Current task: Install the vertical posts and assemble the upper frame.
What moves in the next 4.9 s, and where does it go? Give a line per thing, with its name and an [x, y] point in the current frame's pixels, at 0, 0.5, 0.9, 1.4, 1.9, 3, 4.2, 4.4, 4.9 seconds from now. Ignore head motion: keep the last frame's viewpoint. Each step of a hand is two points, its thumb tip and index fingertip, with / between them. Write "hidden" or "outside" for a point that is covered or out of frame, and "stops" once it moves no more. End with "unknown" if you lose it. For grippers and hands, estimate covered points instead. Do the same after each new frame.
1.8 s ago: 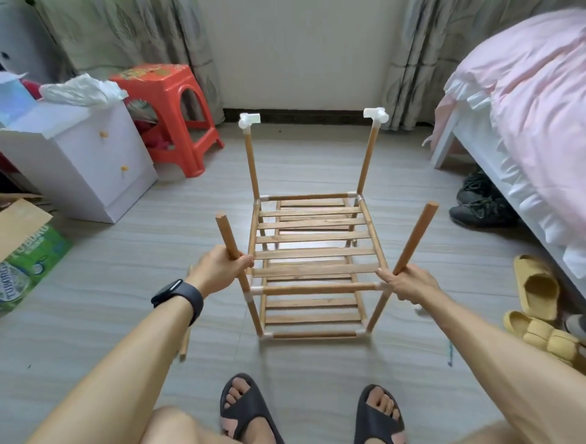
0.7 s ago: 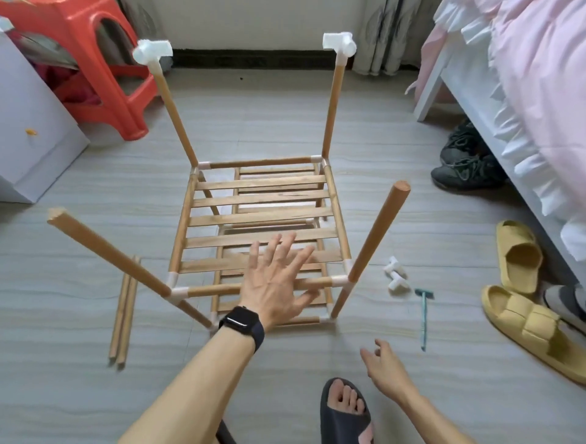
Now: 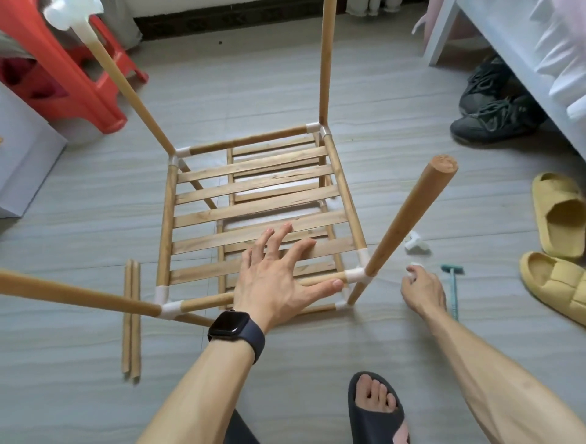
white plastic corner connector: [414, 271] [449, 234] [475, 122] [410, 153] [437, 168] [420, 164] [413, 161] stops
left hand: [339, 281]/[312, 239] [327, 302]/[295, 254] [382, 110]/[378, 101] [401, 151]/[369, 136] [490, 178]/[435, 170] [403, 190]/[373, 168] [342, 262]/[313, 201] [322, 254]/[296, 213] [313, 260]/[295, 221]
right hand: [408, 279]/[408, 271] [461, 238]/[460, 223] [513, 126]/[495, 72] [481, 84]/[480, 31] [470, 136]/[402, 167] [470, 135]/[374, 179] [404, 268]/[370, 277] [402, 326]/[401, 331] [408, 271]/[409, 248]

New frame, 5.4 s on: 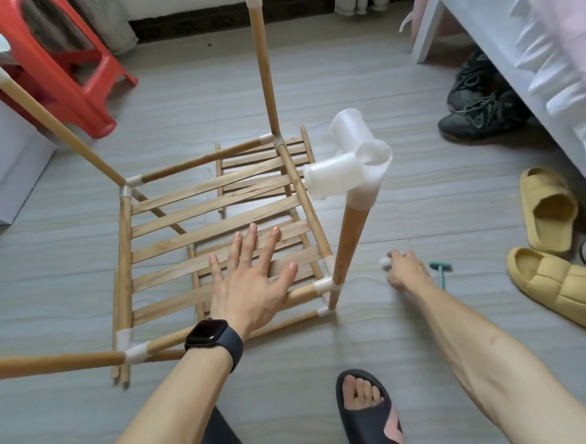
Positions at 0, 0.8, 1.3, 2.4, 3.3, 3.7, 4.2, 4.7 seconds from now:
white plastic corner connector: [386, 264] [264, 312] outside outside outside outside outside outside
left hand: [291, 261]/[275, 224] [191, 301]/[213, 273] unknown
right hand: [392, 271]/[392, 259] [233, 400]/[237, 324] outside outside outside outside outside outside

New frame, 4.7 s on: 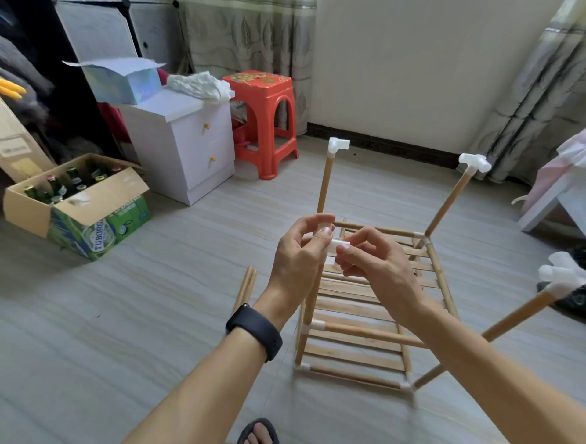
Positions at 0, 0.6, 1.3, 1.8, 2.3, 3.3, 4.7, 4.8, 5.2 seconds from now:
white plastic corner connector: [332, 243] [326, 245] [332, 248] [319, 231] [319, 231] [319, 231] [338, 252] stops
short wooden rod: [248, 288] [248, 288] [248, 288] [248, 288] [248, 288] [255, 321] [484, 260] [485, 260] [500, 266]
left hand: [327, 225]/[334, 217] [331, 217]/[337, 209] [333, 210]/[338, 238] [325, 307]/[319, 293] [277, 313]/[266, 305] [253, 351]/[256, 357] [355, 219]/[363, 247] stops
right hand: [337, 246]/[342, 251] [346, 230]/[346, 263] [349, 229]/[327, 270] [335, 336]/[335, 315] [308, 309]/[316, 313] [311, 315]/[320, 316] [510, 242]/[476, 247] [509, 241]/[472, 246] [530, 249]/[478, 251]

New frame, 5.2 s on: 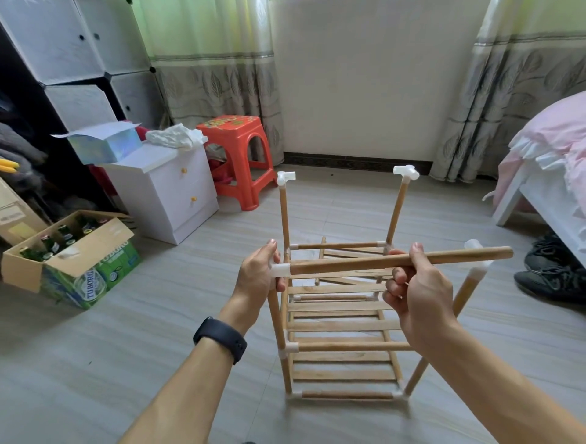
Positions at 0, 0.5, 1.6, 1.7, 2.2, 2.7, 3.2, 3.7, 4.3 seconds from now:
white plastic corner connector: [478, 263] [478, 263] [478, 263] [478, 263] [478, 263] [482, 245] [483, 245] [479, 249] [474, 246]
white plastic corner connector: [278, 269] [280, 270] [284, 270] [291, 273] hidden hidden hidden hidden hidden
short wooden rod: [399, 261] [404, 262] [389, 261] [390, 261] [392, 259] [386, 260] [390, 265] [390, 263] [379, 264]
left hand: [272, 239]/[280, 262] [277, 239]/[284, 264] [277, 238]/[287, 260] [294, 236]/[297, 247] [338, 267]/[314, 274] [335, 270]/[312, 272] [334, 268]/[310, 274] [338, 271]/[319, 270] [342, 266]/[324, 268]
right hand: [414, 243]/[384, 251] [415, 243]/[393, 252] [390, 246]/[375, 263] [391, 245]/[374, 261] [528, 231]/[514, 254] [506, 237]/[472, 256] [501, 234]/[468, 251] [484, 235]/[475, 248] [463, 241]/[459, 260]

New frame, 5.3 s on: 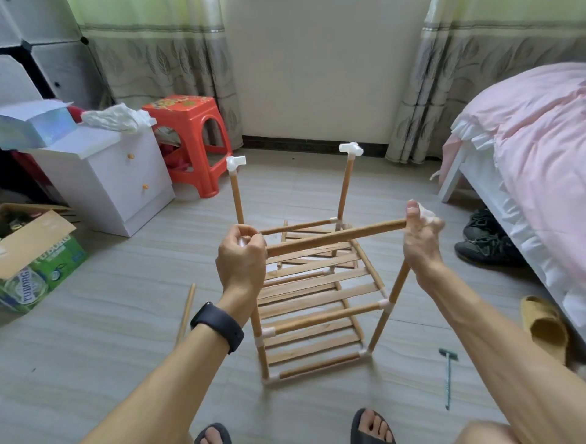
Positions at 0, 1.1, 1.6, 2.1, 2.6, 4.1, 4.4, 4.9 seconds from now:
wooden slatted rack: [311, 279] [342, 302] [340, 295] [327, 303] [311, 284] stops
white plastic corner connector: [426, 216] [375, 158] [366, 159] [337, 156] [240, 164] [254, 156] stops
white plastic corner connector: [245, 243] [471, 246] [485, 239] [471, 210] [368, 159] [378, 158] stops
short wooden rod: [334, 237] [421, 195] [422, 194] [400, 179] [306, 158] [316, 155] stops
short wooden rod: [185, 319] [185, 319] [185, 319] [185, 319] [185, 319] [185, 319] [129, 282] [133, 278]
left hand: [254, 238]/[260, 236] [300, 280]/[299, 287] [256, 173]/[240, 171] [237, 189]/[247, 203] [209, 225]/[232, 244] [182, 362]/[163, 357] [188, 362]/[173, 347] [195, 346]/[198, 339]
right hand: [408, 198]/[406, 220] [358, 212]/[368, 207] [305, 301]/[300, 283] [365, 312]/[350, 302] [438, 224]/[400, 248] [247, 329]/[258, 274] [223, 318]/[228, 284] [224, 317]/[228, 285]

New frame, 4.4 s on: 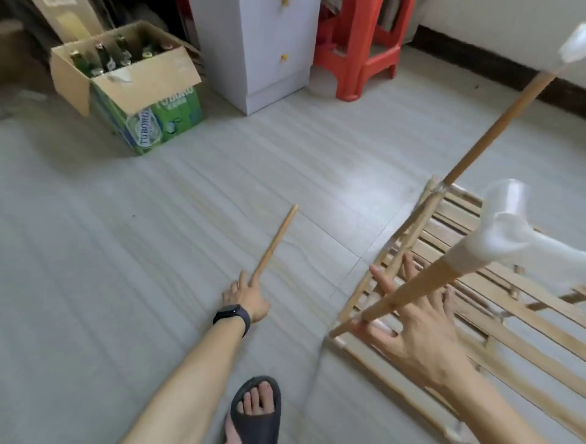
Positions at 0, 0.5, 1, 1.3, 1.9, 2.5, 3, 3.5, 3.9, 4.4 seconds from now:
short wooden rod: [272, 247] [286, 251] hidden hidden outside outside outside outside outside outside
left hand: [266, 300]/[256, 272] [283, 294]/[287, 284] outside outside/[496, 202] [569, 200]/[568, 309] [570, 200]/[567, 307] outside unknown

